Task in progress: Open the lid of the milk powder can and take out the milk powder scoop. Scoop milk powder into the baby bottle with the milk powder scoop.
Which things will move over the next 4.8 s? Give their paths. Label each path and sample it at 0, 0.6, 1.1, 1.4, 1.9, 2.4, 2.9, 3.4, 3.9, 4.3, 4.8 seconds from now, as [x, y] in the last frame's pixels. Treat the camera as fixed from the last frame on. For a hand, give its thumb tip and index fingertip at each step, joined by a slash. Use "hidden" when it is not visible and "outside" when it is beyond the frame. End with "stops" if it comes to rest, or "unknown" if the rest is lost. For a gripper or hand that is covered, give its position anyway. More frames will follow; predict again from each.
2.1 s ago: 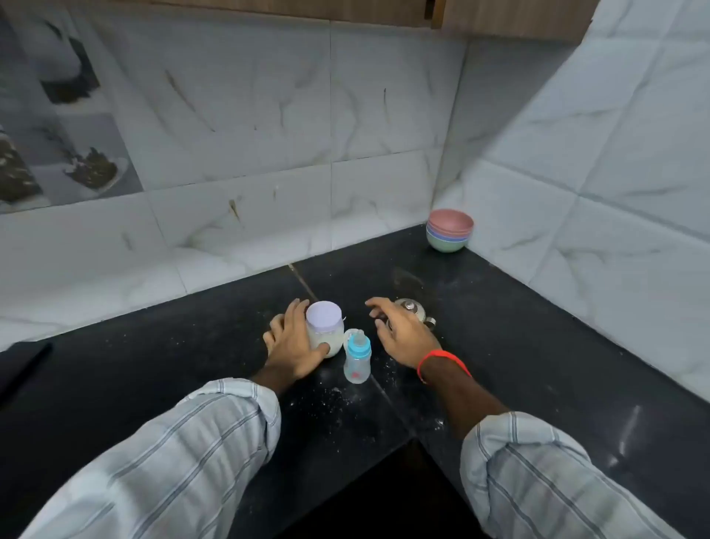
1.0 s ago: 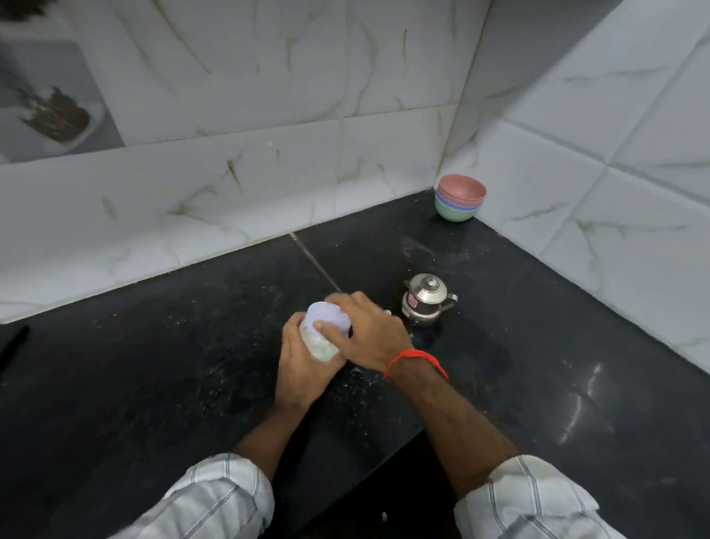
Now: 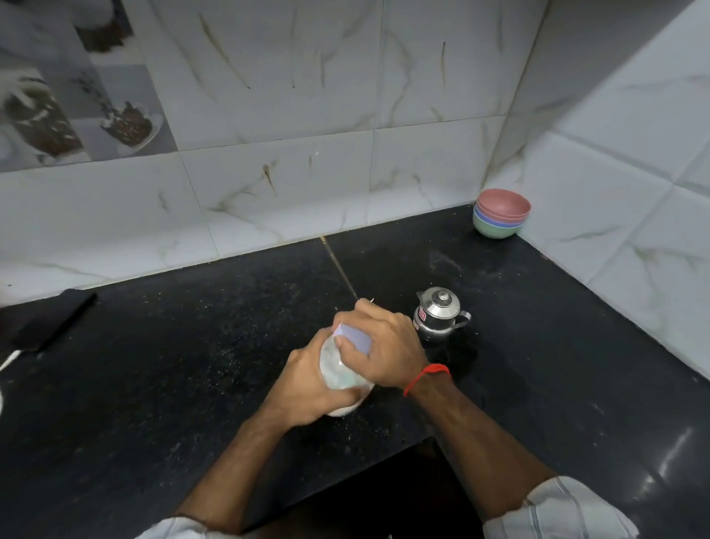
clear milk powder jar: [343, 369] [341, 355] [340, 354] [304, 351] [317, 373] [340, 386] [340, 382] [339, 379] [338, 376] [340, 375] [317, 366]
lavender jar lid: [353, 338] [357, 328] [366, 330] [375, 368] [355, 406] [361, 409] stops
mint green scoop: hidden hidden hidden [313, 336] [327, 361] [344, 363] [361, 365] [355, 373] [351, 369] [351, 369] [333, 353]
left hand: [364, 393]/[348, 337] [368, 389]/[340, 316] [365, 392]/[339, 317] [332, 387]/[296, 322] [344, 411]/[312, 343] [365, 422]/[340, 348] [362, 419]/[333, 345] [360, 420]/[331, 345] [357, 414]/[332, 342] [357, 412]/[334, 342] [342, 399]/[306, 333]
right hand: [337, 335]/[337, 329] [345, 337]/[336, 301] [363, 362]/[336, 307] [359, 393]/[387, 364] [347, 427]/[362, 413] [353, 377]/[345, 359] [360, 362]/[366, 355] [359, 352]/[360, 338] [351, 363]/[347, 346] [352, 347]/[358, 346] [406, 314]/[396, 302]

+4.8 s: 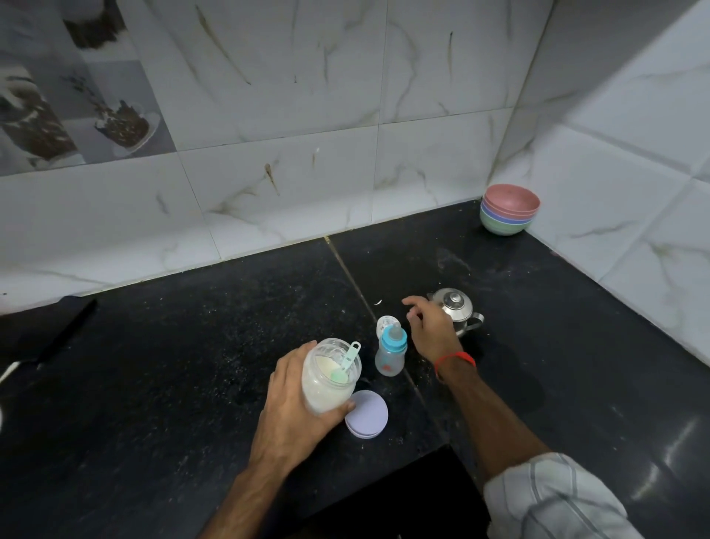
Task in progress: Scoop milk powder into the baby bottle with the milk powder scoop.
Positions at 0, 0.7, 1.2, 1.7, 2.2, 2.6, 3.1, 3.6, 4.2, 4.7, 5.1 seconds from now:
clear milk powder jar: [330, 377] [331, 375] [341, 377] [359, 393] [366, 404] [359, 402] [362, 405] [369, 411] [363, 401] [356, 399] [353, 398]
mint green scoop: [346, 362] [347, 362] [356, 363] [375, 381] [380, 400] [391, 382] [422, 373] [416, 372] [409, 370] [420, 382] [416, 385]
small white plastic cup: [386, 326] [395, 309] [418, 384] [408, 391] stops
left hand: [357, 411]/[317, 342] [359, 407]/[324, 344] [373, 406]/[338, 351] [379, 427]/[347, 362] [390, 440]/[356, 364] [388, 435]/[350, 366] [387, 438]/[347, 366] [388, 449]/[358, 369] [388, 435]/[349, 361] [376, 436]/[342, 362] [373, 437]/[337, 362]
right hand: [417, 318]/[406, 305] [396, 321]/[395, 303] [412, 403]/[414, 378] [400, 356]/[404, 341] [381, 397]/[385, 391] [416, 374]/[422, 376] [446, 378]/[447, 379] [377, 410]/[383, 409] [434, 370]/[437, 372] [431, 393]/[434, 395] [427, 404]/[430, 401]

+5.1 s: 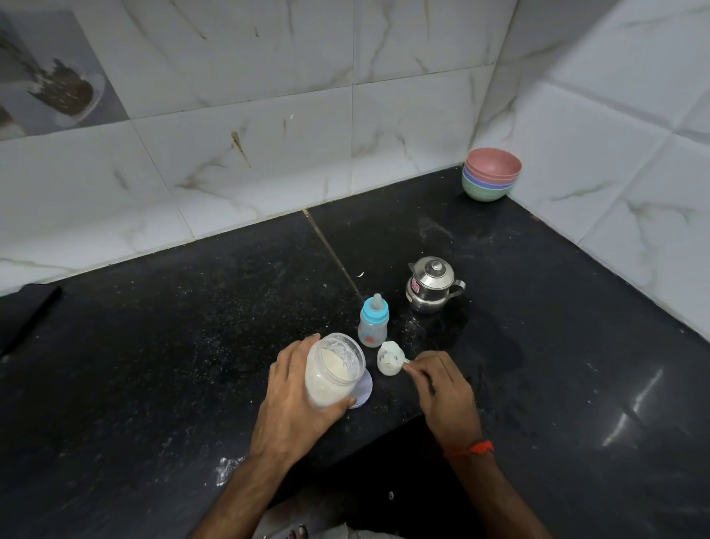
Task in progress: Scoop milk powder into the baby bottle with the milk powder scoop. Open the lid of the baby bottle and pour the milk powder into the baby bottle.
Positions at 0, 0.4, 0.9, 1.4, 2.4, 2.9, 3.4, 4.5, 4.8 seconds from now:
clear milk powder jar: [334, 371] [334, 373] [337, 373] [340, 374] [296, 340] stops
mint green scoop: [397, 355] [398, 356] [399, 360] [364, 357] [308, 329] stops
translucent baby bottle: [373, 331] [373, 331] [373, 331] [373, 331] [373, 331] [349, 354] [368, 392] [348, 386] [350, 388]
bottle nipple with blue ring: [376, 309] [376, 309] [376, 309] [376, 309] [376, 309] [356, 319] [392, 365] [422, 349] [420, 354]
left hand: [356, 407]/[317, 336] [357, 408]/[317, 337] [357, 410]/[319, 337] [366, 406]/[327, 337] [342, 377]/[261, 324] [377, 362]/[353, 323] [380, 413]/[385, 382] [366, 415]/[356, 388] [370, 417]/[361, 382]
right hand: [410, 372]/[413, 369] [412, 373]/[413, 372] [414, 375]/[414, 376] [387, 349]/[400, 348] [370, 321]/[390, 291] [340, 333]/[353, 310] [359, 387]/[365, 347] [413, 362]/[419, 331] [409, 368]/[415, 323]

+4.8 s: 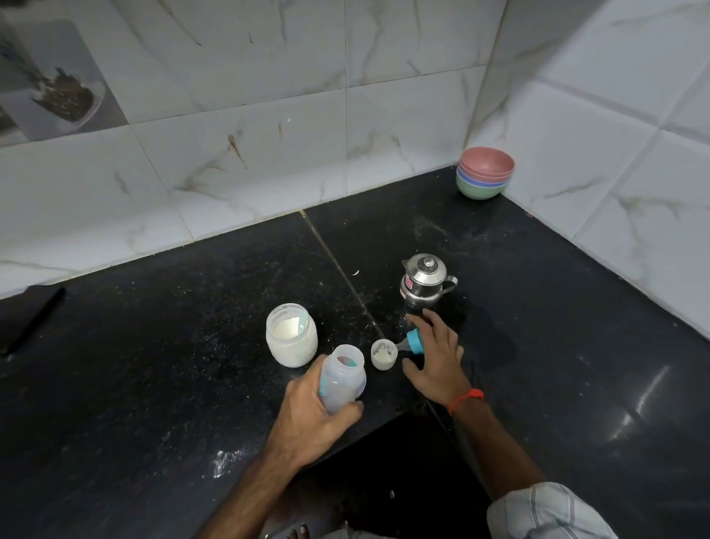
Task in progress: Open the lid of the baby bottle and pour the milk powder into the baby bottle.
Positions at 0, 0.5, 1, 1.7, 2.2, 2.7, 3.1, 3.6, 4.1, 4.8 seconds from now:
small white plastic cup: [384, 355] [390, 334] [375, 332] [374, 318] [380, 308] [385, 304] [381, 309] [383, 310] [406, 307] [359, 314]
translucent baby bottle: [341, 379] [336, 374] [351, 371] [360, 359] [370, 351] [374, 347] [374, 349] [374, 351] [364, 350] [310, 362]
left hand: [359, 407]/[352, 374] [358, 390]/[341, 364] [369, 392]/[353, 358] [381, 377]/[364, 345] [393, 366]/[372, 325] [396, 363]/[376, 321] [398, 365]/[380, 329] [397, 369]/[378, 329] [386, 370]/[368, 338] [334, 377]/[317, 353]
right hand: [402, 363]/[408, 318] [387, 355]/[395, 323] [384, 345]/[368, 313] [388, 338]/[362, 317] [397, 328]/[370, 309] [401, 324]/[376, 311] [403, 329]/[380, 312] [395, 332]/[380, 314] [405, 326]/[412, 285] [353, 332]/[362, 309]

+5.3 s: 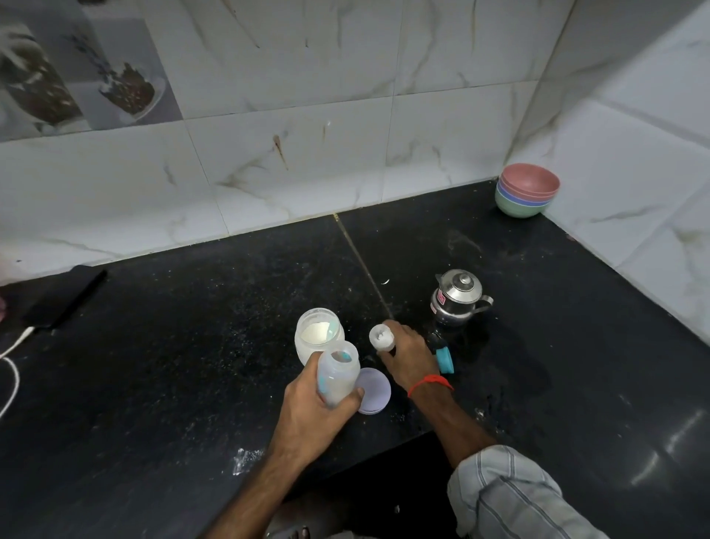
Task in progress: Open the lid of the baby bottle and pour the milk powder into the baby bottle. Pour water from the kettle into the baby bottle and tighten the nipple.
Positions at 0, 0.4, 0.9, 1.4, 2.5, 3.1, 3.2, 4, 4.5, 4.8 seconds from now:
small white plastic cup: [383, 338] [394, 319] [391, 325] [396, 314] [428, 314] [380, 328] [381, 329] [384, 336] stops
translucent baby bottle: [337, 372] [345, 367] [370, 365] [380, 354] [382, 355] [336, 356] [333, 355] [369, 342] [378, 361] [398, 369]
small steel kettle: [458, 298] [458, 298] [458, 298] [458, 298] [458, 298] [458, 298] [458, 298] [458, 292] [484, 293] [512, 301]
left hand: [362, 392]/[345, 363] [363, 387]/[349, 359] [387, 385]/[373, 358] [401, 369]/[384, 341] [402, 378]/[385, 349] [363, 377]/[345, 348] [359, 376]/[342, 347] [393, 358]/[368, 324] [403, 377]/[375, 341] [421, 390]/[399, 351]
right hand: [383, 353]/[382, 325] [395, 339]/[391, 299] [391, 352]/[374, 308] [406, 334]/[388, 300] [433, 323]/[437, 289] [369, 332]/[390, 320] [370, 334]/[390, 323] [473, 303]/[473, 308] [501, 302]/[499, 303] [540, 296]/[542, 300]

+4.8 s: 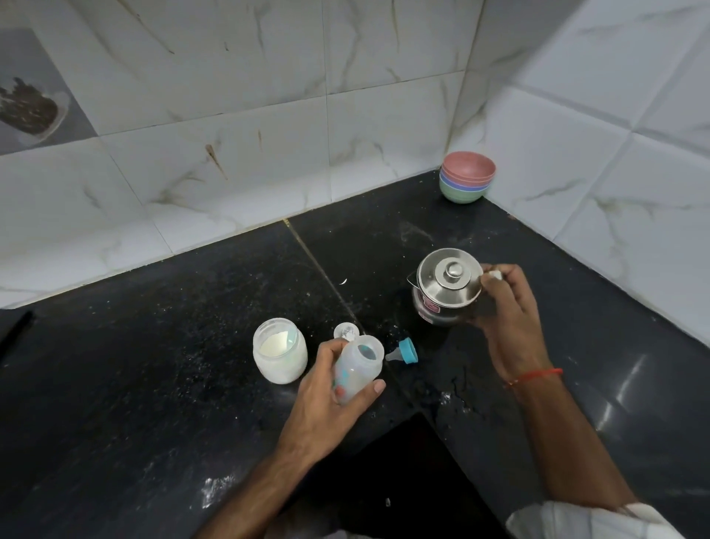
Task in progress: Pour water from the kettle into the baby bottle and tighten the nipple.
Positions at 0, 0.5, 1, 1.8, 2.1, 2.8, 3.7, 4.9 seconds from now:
translucent baby bottle: [357, 368] [372, 372] [373, 379] [379, 378] [380, 382] [384, 383] stops
small steel kettle: [447, 287] [424, 335] [395, 364] [390, 362] [397, 361] [372, 377] [340, 396] [346, 395]
left hand: [382, 385]/[356, 349] [399, 391]/[370, 353] [403, 396]/[373, 354] [407, 396]/[377, 353] [408, 400]/[380, 361] [413, 402]/[383, 362] [413, 398]/[385, 355] [414, 404]/[386, 363]
right hand: [481, 277]/[482, 280] [469, 289]/[463, 281] [437, 308]/[437, 301] [433, 294]/[434, 282] [438, 287]/[437, 272] [424, 294]/[423, 277] [403, 307]/[399, 296] [404, 312]/[400, 293]

